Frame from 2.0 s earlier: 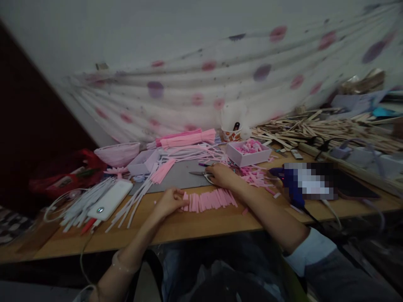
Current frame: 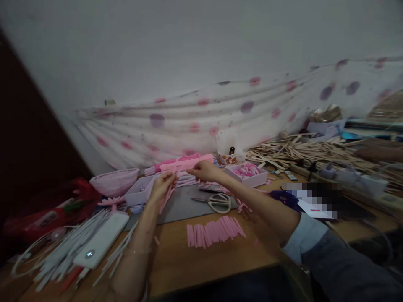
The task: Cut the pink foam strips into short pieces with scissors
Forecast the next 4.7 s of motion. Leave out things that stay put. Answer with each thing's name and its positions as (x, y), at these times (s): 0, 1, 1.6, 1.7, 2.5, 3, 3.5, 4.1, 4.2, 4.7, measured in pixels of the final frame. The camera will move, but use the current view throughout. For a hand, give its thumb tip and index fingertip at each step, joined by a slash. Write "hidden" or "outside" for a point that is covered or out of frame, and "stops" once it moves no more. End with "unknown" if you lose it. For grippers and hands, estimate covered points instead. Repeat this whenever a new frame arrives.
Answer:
pink foam strip: (167, 196) (197, 196) (200, 200) (200, 201) (200, 194) (199, 193) (203, 193) (197, 191) (197, 191) (191, 182)
pink foam strip: (186, 171) (209, 185) (206, 200) (206, 201) (208, 190) (207, 190) (210, 184) (210, 181) stops
left hand: (178, 175)/(176, 177) (205, 188)/(204, 192) (207, 197)/(206, 201) (208, 198)/(207, 202) (209, 203)/(205, 206) (210, 202)/(202, 204) (220, 206)/(216, 207) (210, 197)/(205, 201) (212, 198)/(206, 202) (200, 185)/(199, 184)
right hand: (188, 172)/(194, 179) (201, 180)/(208, 188) (201, 187)/(204, 191) (200, 187)/(204, 193) (198, 189)/(201, 195) (198, 188)/(201, 194) (199, 181)/(199, 184) (197, 196)/(193, 186) (196, 191)/(195, 192) (203, 184)/(205, 186)

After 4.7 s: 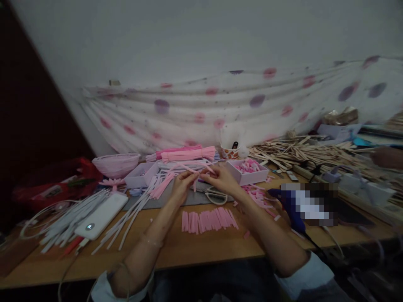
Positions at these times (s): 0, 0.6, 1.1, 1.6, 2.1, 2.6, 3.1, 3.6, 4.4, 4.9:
pink foam strip: (191, 170) (189, 171) (197, 186) (199, 188) (200, 180) (199, 177) (200, 182) (197, 176) (202, 184) (197, 175)
pink foam strip: (210, 169) (206, 177) (208, 178) (206, 181) (208, 178) (206, 180) (220, 167) (210, 176) (216, 166) (212, 175)
left hand: (199, 174)/(198, 174) (195, 173)/(193, 177) (201, 177)/(194, 183) (199, 179)/(194, 185) (200, 179)/(202, 185) (199, 179)/(198, 187) (198, 173)/(196, 185) (201, 175)/(199, 183) (201, 176)/(197, 181) (197, 172)/(196, 176)
right hand: (202, 174)/(204, 176) (199, 184)/(205, 188) (201, 184)/(206, 188) (202, 186)/(206, 190) (203, 184)/(209, 189) (201, 183)/(204, 187) (217, 168)/(219, 175) (199, 181)/(201, 188) (212, 167)/(217, 177) (197, 184)/(200, 189)

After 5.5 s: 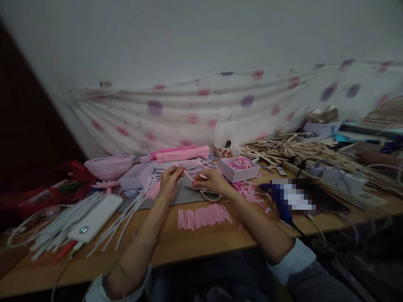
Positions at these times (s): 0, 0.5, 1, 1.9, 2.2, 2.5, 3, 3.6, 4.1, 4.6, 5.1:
pink foam strip: (203, 176) (203, 179) (201, 182) (203, 179) (202, 179) (201, 180) (203, 179) (201, 185) stops
left hand: (184, 167)/(184, 171) (178, 164)/(180, 171) (174, 165)/(176, 172) (181, 168)/(183, 168) (183, 170)/(184, 169) (185, 170)/(186, 171) (184, 169)/(186, 170) (176, 168)/(177, 167) (186, 170)/(188, 170) (192, 174)/(191, 177) (169, 166)/(168, 165)

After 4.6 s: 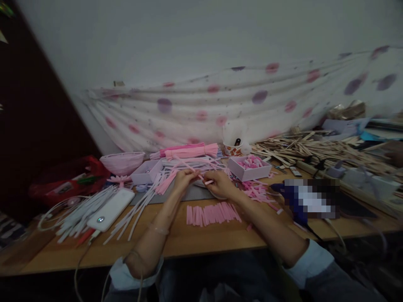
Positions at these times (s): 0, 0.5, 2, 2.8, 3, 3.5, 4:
pink foam strip: (198, 174) (190, 173) (189, 172) (201, 166) (202, 166) (201, 168) (183, 161)
pink foam strip: (208, 182) (209, 182) (211, 178) (219, 167) (219, 167) (220, 169) (217, 173)
left hand: (200, 172)/(200, 174) (178, 163)/(177, 162) (173, 163)/(172, 160) (200, 156)/(197, 156) (200, 154)/(198, 155) (195, 155)/(192, 156) (174, 148)/(171, 150)
right hand: (206, 183)/(206, 186) (205, 184)/(208, 187) (201, 183)/(211, 185) (205, 174)/(206, 178) (205, 177)/(207, 179) (206, 181)/(209, 182) (204, 183)/(208, 185)

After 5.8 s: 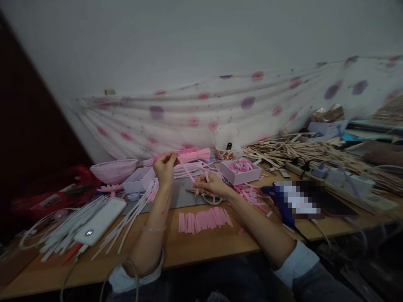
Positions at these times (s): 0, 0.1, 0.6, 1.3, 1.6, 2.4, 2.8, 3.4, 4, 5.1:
pink foam strip: (188, 172) (187, 172) (201, 187) (199, 179) (181, 178) (171, 188) (189, 183) (189, 181) (191, 182) (192, 177)
pink foam strip: (207, 178) (205, 178) (214, 188) (205, 181) (208, 179) (199, 174) (202, 174) (199, 175) (201, 172) (206, 171)
left hand: (177, 152)/(175, 153) (177, 152)/(175, 153) (202, 166)/(200, 166) (193, 162)/(190, 160) (178, 164)/(175, 164) (180, 183)/(176, 185) (197, 179)/(194, 179) (198, 190)/(196, 178) (196, 192)/(194, 184) (194, 177)/(193, 176)
right hand: (193, 186)/(195, 190) (193, 184)/(195, 190) (200, 169)/(192, 181) (197, 175)/(194, 180) (200, 170)/(199, 176) (197, 177)/(197, 178) (196, 178)/(197, 181) (195, 179)/(198, 184) (197, 176)/(199, 181) (199, 172)/(201, 174)

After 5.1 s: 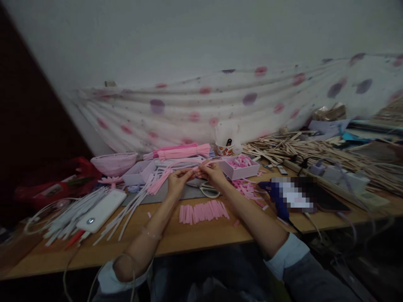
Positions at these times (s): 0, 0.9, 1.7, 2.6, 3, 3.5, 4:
pink foam strip: (191, 170) (190, 171) (188, 172) (193, 174) (192, 174) (193, 174) (190, 179)
pink foam strip: (205, 164) (209, 161) (207, 161) (207, 163) (204, 166) (206, 167) (200, 172)
left hand: (193, 171)/(192, 170) (192, 173)/(190, 172) (192, 173)/(190, 172) (193, 175)/(192, 173) (193, 174)/(192, 173) (191, 177)/(191, 173) (193, 184)/(194, 181)
right hand: (199, 166)/(200, 168) (207, 161)/(210, 163) (207, 157)/(203, 160) (199, 170)/(201, 170) (196, 174)/(199, 174) (199, 171)/(201, 171) (192, 181)/(196, 182)

